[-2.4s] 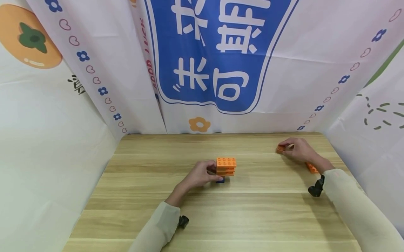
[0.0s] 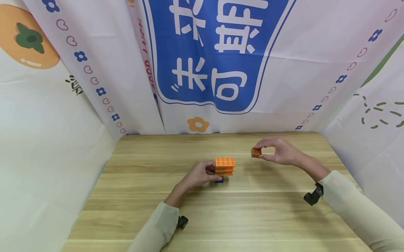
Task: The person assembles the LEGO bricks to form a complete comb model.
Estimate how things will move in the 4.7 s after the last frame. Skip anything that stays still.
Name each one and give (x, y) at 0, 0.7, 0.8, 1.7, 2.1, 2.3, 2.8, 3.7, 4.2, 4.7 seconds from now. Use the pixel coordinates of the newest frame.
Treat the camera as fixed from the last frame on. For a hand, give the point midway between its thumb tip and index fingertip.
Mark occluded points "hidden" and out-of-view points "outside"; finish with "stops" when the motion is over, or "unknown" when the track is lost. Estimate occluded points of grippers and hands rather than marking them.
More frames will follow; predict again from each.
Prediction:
small brown square LEGO brick: (256, 153) (245, 156) (243, 157) (228, 158) (224, 159) stops
right hand: (251, 154) (240, 158) (239, 158) (223, 158) (219, 160) stops

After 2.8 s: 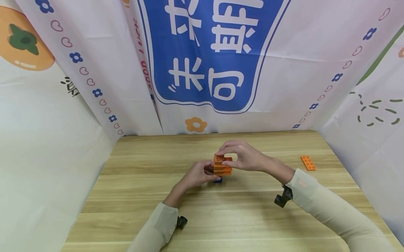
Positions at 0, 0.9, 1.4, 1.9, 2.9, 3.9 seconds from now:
right hand: (214, 160) (214, 160) (214, 160) (214, 161) (223, 159) (246, 159)

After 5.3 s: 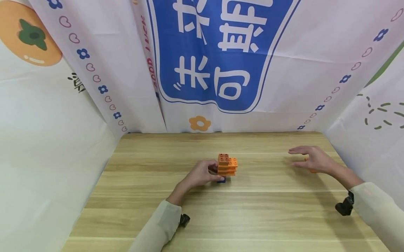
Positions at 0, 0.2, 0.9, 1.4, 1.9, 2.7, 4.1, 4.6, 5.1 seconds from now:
flat orange LEGO plate: (307, 159) (307, 159) (307, 159) (312, 163) (311, 163) (309, 163) (289, 155) (280, 157) (271, 158)
right hand: (284, 158) (288, 159) (299, 161) (303, 164) (302, 164) (299, 165) (278, 156) (269, 157) (259, 159)

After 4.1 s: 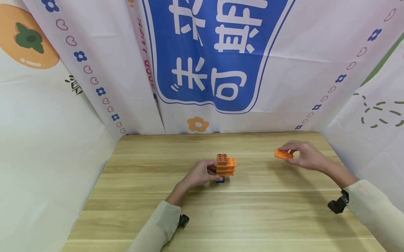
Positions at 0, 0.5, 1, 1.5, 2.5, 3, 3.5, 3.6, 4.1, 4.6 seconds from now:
flat orange LEGO plate: (284, 154) (274, 156) (264, 157) (254, 157) (235, 157) (229, 157) stops
right hand: (275, 155) (267, 157) (256, 159) (247, 159) (228, 159) (222, 159) (220, 158) (220, 158) (220, 158) (216, 158)

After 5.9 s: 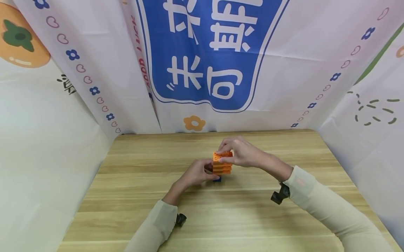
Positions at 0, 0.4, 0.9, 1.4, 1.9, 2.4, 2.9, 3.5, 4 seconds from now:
orange, brown and blue LEGO comb assembly: (220, 170) (220, 170) (220, 170) (219, 167) (218, 164) (217, 158) (216, 153) stops
small brown square LEGO brick: (217, 162) (217, 163) (217, 162) (217, 156) (217, 149) (216, 141) (214, 136) stops
flat orange LEGO plate: (223, 155) (222, 156) (223, 156) (223, 152) (222, 144) (221, 136) (218, 132) (216, 133) (216, 135)
left hand: (213, 173) (213, 173) (213, 173) (213, 170) (212, 164) (209, 156) (208, 152) stops
right hand: (212, 158) (212, 157) (213, 158) (219, 157) (218, 151) (218, 142) (217, 136) (215, 136) (214, 138)

